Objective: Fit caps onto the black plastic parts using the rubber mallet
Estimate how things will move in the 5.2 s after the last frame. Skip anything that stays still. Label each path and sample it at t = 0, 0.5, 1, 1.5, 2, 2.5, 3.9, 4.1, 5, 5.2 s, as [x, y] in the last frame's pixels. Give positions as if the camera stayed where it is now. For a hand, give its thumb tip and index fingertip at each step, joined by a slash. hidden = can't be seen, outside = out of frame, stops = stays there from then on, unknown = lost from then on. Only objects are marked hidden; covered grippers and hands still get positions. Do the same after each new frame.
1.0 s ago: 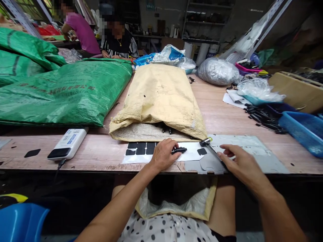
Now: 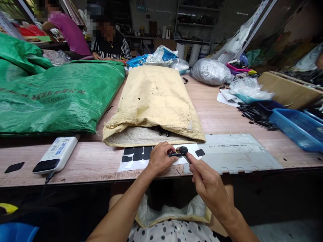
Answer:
rubber mallet with black handle: [184, 153] [187, 152] [207, 147] [208, 145] [208, 146] [208, 145] [208, 145] [207, 145] [186, 149] [187, 149]
black plastic part: [175, 154] [175, 154] [178, 152] [177, 152] [182, 159] hidden hidden hidden hidden hidden
left hand: [175, 157]/[175, 154] [175, 157]/[175, 153] [175, 149]/[173, 156] [174, 146]/[172, 157] [179, 156]/[176, 167] [169, 200]/[169, 196] [177, 152]/[179, 149] [178, 153]/[178, 149] [175, 156]/[176, 154] [175, 156]/[177, 154]
right hand: [193, 167]/[185, 153] [198, 166]/[191, 152] [217, 156]/[214, 151] [217, 154]/[215, 149] [217, 154]/[215, 149] [217, 154]/[216, 148] [216, 154]/[214, 149] [216, 154]/[214, 149] [197, 161]/[190, 150] [197, 162]/[190, 151]

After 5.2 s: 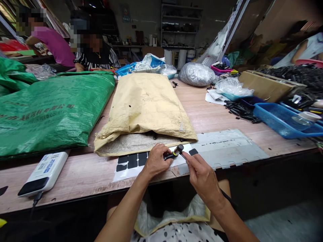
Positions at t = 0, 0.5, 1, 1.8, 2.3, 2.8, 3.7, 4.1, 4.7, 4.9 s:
rubber mallet with black handle: [179, 151] [177, 151] [179, 152] [198, 145] stops
black plastic part: [169, 156] [170, 155] [170, 156] [172, 154] [173, 154] [176, 158] [176, 159] [176, 158] stops
right hand: [191, 162]/[182, 152] [189, 165]/[179, 153] [192, 163]/[182, 152] [209, 155]/[204, 148] [184, 158]/[185, 147] [175, 162]/[177, 161] [183, 160]/[183, 162] [183, 160]/[182, 161] [176, 162]/[179, 161] [176, 160]/[178, 161]

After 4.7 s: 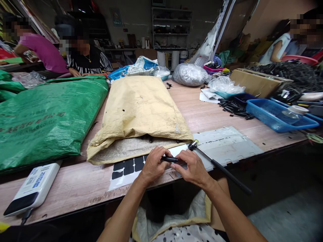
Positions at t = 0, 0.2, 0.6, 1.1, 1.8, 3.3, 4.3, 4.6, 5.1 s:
rubber mallet with black handle: [194, 146] [194, 146] [194, 146] [194, 146] [195, 146] [195, 146] [170, 156] [187, 147] [200, 140]
black plastic part: [170, 159] [171, 159] [170, 160] [180, 178] hidden hidden hidden hidden hidden
left hand: [167, 161]/[170, 159] [169, 162]/[171, 159] [168, 161]/[170, 159] [174, 181]/[178, 178] [177, 212]/[177, 202] [165, 162]/[165, 159] [166, 162]/[166, 158] [166, 159]/[166, 158] [163, 155]/[164, 159]
right hand: [173, 165]/[176, 163] [172, 162]/[176, 164] [176, 164]/[178, 159] [198, 150]/[199, 149] [198, 150]/[199, 150] [199, 150]/[198, 149] [177, 160]/[174, 156] [191, 151]/[189, 147] [204, 144]/[204, 141]

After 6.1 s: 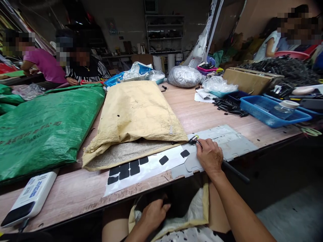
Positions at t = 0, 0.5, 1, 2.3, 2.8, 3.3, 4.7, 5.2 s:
rubber mallet with black handle: [194, 140] [195, 140] [194, 140] [195, 141] [175, 153] [160, 161] [197, 141] [197, 141]
left hand: [167, 207]/[168, 201] [169, 158]/[171, 160] [169, 142]/[175, 138] [161, 162]/[161, 159] [161, 165]/[161, 160] [161, 164]/[161, 162] [159, 159]/[162, 160] [160, 162]/[162, 165]
right hand: [199, 145]/[198, 141] [199, 144]/[199, 141] [198, 144]/[198, 141] [199, 146]/[198, 143] [180, 159]/[176, 155] [169, 165]/[163, 158] [201, 145]/[200, 141] [201, 145]/[200, 140]

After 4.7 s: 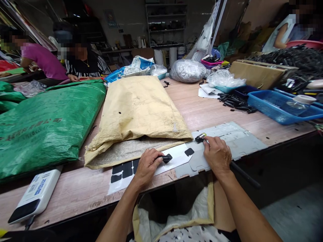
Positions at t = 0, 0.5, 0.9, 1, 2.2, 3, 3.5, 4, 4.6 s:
rubber mallet with black handle: [202, 138] [202, 138] [201, 138] [201, 138] [202, 138] [205, 135] [168, 155] [173, 155] [200, 138]
right hand: [206, 143]/[205, 138] [206, 143]/[205, 138] [206, 143]/[205, 138] [206, 142]/[205, 138] [206, 143]/[205, 138] [208, 142]/[204, 138] [177, 162]/[169, 155] [181, 159]/[174, 153] [205, 142]/[203, 138]

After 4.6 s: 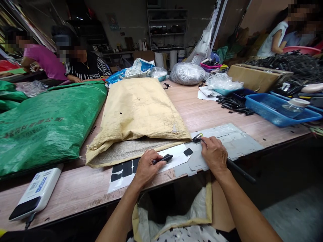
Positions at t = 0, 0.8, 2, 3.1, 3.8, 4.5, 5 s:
rubber mallet with black handle: [199, 138] [199, 138] [199, 139] [199, 138] [199, 138] [175, 151] [172, 151]
right hand: [204, 142]/[201, 139] [203, 142]/[202, 138] [203, 142]/[202, 138] [203, 142]/[202, 138] [203, 142]/[202, 138] [182, 156]/[175, 152] [179, 158]/[172, 152]

